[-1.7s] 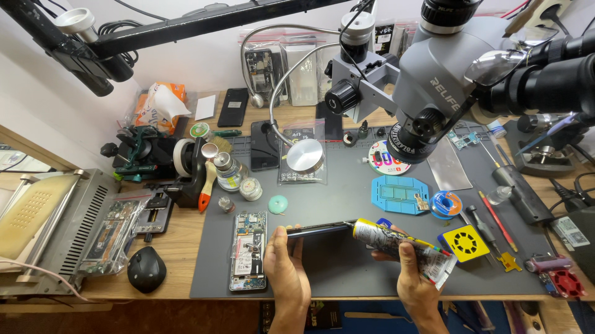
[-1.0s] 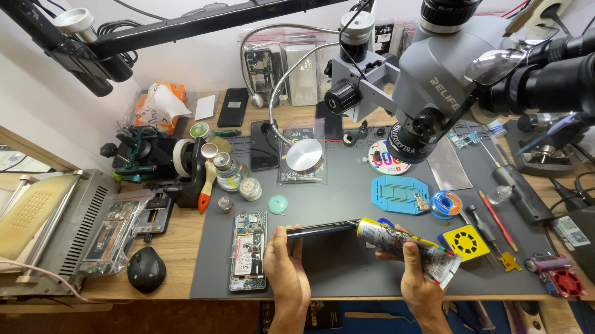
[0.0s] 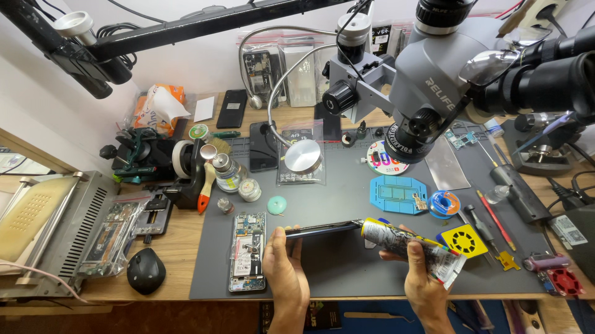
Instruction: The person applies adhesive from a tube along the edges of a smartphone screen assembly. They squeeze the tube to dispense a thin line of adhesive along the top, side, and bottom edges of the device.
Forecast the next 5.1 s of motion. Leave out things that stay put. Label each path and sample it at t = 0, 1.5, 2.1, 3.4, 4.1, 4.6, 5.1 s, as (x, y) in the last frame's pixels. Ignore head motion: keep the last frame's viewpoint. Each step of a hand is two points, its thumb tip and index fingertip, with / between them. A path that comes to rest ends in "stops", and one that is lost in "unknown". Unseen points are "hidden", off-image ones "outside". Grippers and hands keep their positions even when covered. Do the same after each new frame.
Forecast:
black smartphone screen assembly: (319, 230) (322, 229) (322, 229) (282, 236) (271, 247) (276, 242) (319, 240)
silver and yellow adhesive tube: (410, 247) (420, 246) (421, 246) (447, 239) (358, 228) (372, 210) (389, 218)
left hand: (278, 232)/(285, 229) (277, 232)/(284, 228) (277, 233)/(285, 229) (276, 260)/(239, 234) (226, 258)/(221, 239) (270, 259)/(238, 234) (337, 272)/(306, 244)
right hand: (412, 241)/(404, 231) (422, 240)/(410, 231) (422, 240)/(413, 231) (446, 238)/(446, 228) (366, 219)/(376, 227) (386, 198)/(387, 211) (395, 208)/(383, 206)

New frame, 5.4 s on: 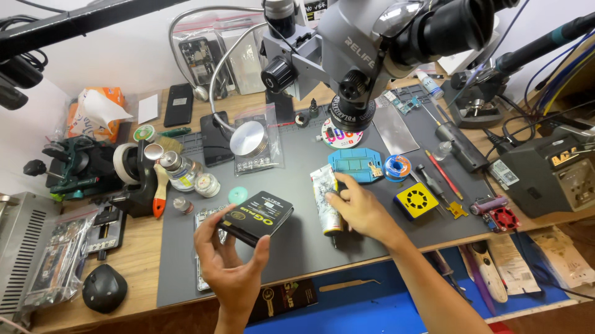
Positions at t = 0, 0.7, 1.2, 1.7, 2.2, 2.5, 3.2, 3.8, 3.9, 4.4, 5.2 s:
black smartphone screen assembly: (257, 218) (247, 222) (250, 227) (244, 228) (217, 236) (272, 235) (287, 236) (289, 240) (289, 240) (292, 241) (292, 245)
silver and yellow adhesive tube: (327, 200) (322, 202) (322, 202) (322, 202) (323, 199) (319, 199) (336, 191) (295, 193) (295, 194) (293, 196) (292, 198)
clear glossy plastic film sheet: (393, 129) (393, 129) (384, 119) (344, 179) (272, 211) stops
left hand: (263, 238)/(220, 214) (247, 242)/(205, 219) (256, 250)/(208, 226) (262, 254)/(209, 229) (243, 262)/(183, 243) (299, 270)/(264, 246) (311, 283)/(307, 264) (309, 268)/(311, 266) (310, 268)/(310, 265) (309, 263)/(309, 262) (306, 263)/(311, 263)
right hand: (331, 197)/(331, 181) (388, 147)/(405, 125) (379, 138)/(401, 119) (350, 202)/(361, 183) (315, 202)/(341, 180) (313, 205)/(327, 184) (344, 178)/(335, 169) (300, 181)/(294, 173) (300, 183)/(295, 174) (299, 187)/(294, 179) (296, 190)/(293, 187)

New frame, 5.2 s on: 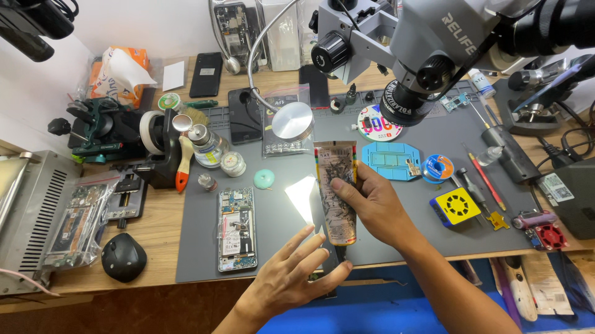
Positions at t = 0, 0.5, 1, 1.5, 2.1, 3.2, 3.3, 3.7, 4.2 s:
silver and yellow adhesive tube: (337, 194) (337, 194) (348, 202) (348, 204) (346, 205) (344, 203) (344, 202) (342, 199) (339, 195)
right hand: (335, 183)/(331, 179) (335, 182)/(336, 182) (347, 192)/(342, 179) (348, 195)/(342, 183) (345, 194)/(345, 194) (344, 193)/(345, 193) (343, 192)/(345, 194) (340, 189)/(345, 193) (338, 185)/(338, 188)

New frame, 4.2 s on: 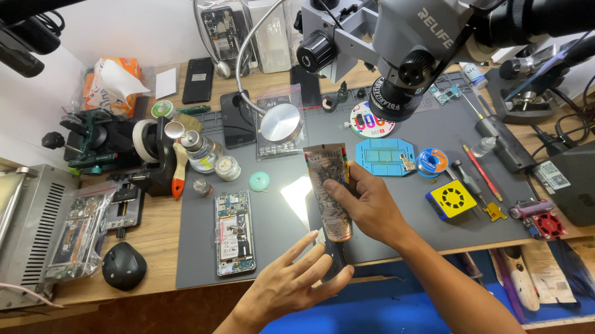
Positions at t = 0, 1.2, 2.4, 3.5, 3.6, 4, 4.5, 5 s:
black smartphone screen assembly: (328, 245) (330, 239) (327, 233) (327, 230) (327, 229) (326, 229) stops
silver and yellow adhesive tube: (330, 194) (328, 181) (322, 167) (320, 155) (320, 155) (319, 154) (318, 149) (315, 143)
right hand: (329, 184)/(330, 187) (324, 171)/(327, 176) (318, 158)/(323, 166) (318, 150)/(327, 158) (318, 149)/(328, 158) (317, 147)/(336, 156) (316, 144)/(332, 153) (317, 139)/(328, 146)

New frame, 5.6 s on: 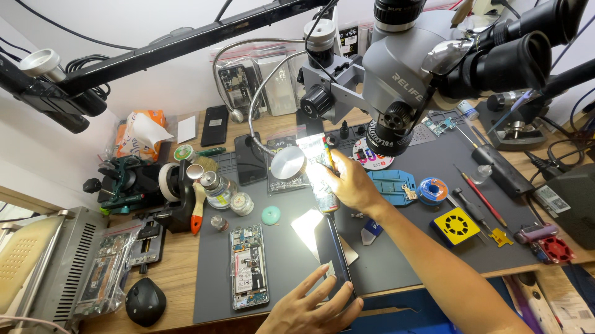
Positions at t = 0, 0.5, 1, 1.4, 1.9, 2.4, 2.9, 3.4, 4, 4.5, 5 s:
black smartphone screen assembly: (332, 254) (332, 255) (332, 255) (331, 255) (331, 255) (322, 249) (305, 249) (304, 247) (304, 245) (273, 240) (271, 241)
silver and yellow adhesive tube: (319, 174) (317, 170) (315, 168) (316, 166) (317, 165) (361, 207) (377, 226) (397, 227) (388, 222) (382, 219) (401, 216)
left hand: (356, 304)/(361, 301) (356, 304)/(361, 300) (355, 301)/(360, 300) (354, 302)/(359, 300) (354, 304)/(358, 301) (339, 305)/(335, 279) (319, 272)/(302, 221) (320, 270)/(306, 219) (303, 260)/(287, 215) (217, 245)/(230, 228) (215, 251)/(240, 234)
right hand: (322, 169)/(329, 174) (319, 165)/(319, 166) (317, 162)/(318, 164) (316, 160)/(318, 162) (316, 160)/(320, 163) (355, 201)/(362, 198) (357, 240)/(353, 204) (317, 275)/(303, 223) (325, 251)/(312, 198) (377, 236)/(389, 215) (408, 212)/(400, 205)

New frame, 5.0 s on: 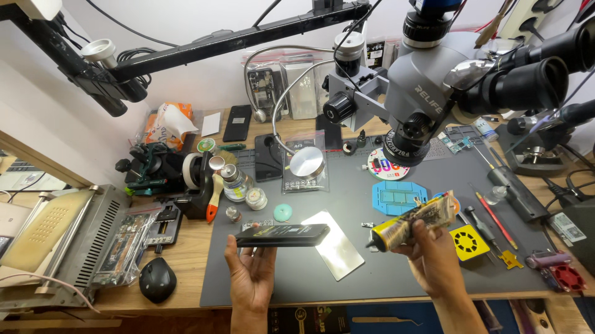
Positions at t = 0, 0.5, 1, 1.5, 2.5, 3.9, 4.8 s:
silver and yellow adhesive tube: (412, 224) (392, 222) (375, 223) stops
right hand: (418, 222)/(411, 215) (401, 220)/(403, 208) (383, 220)/(392, 203) stops

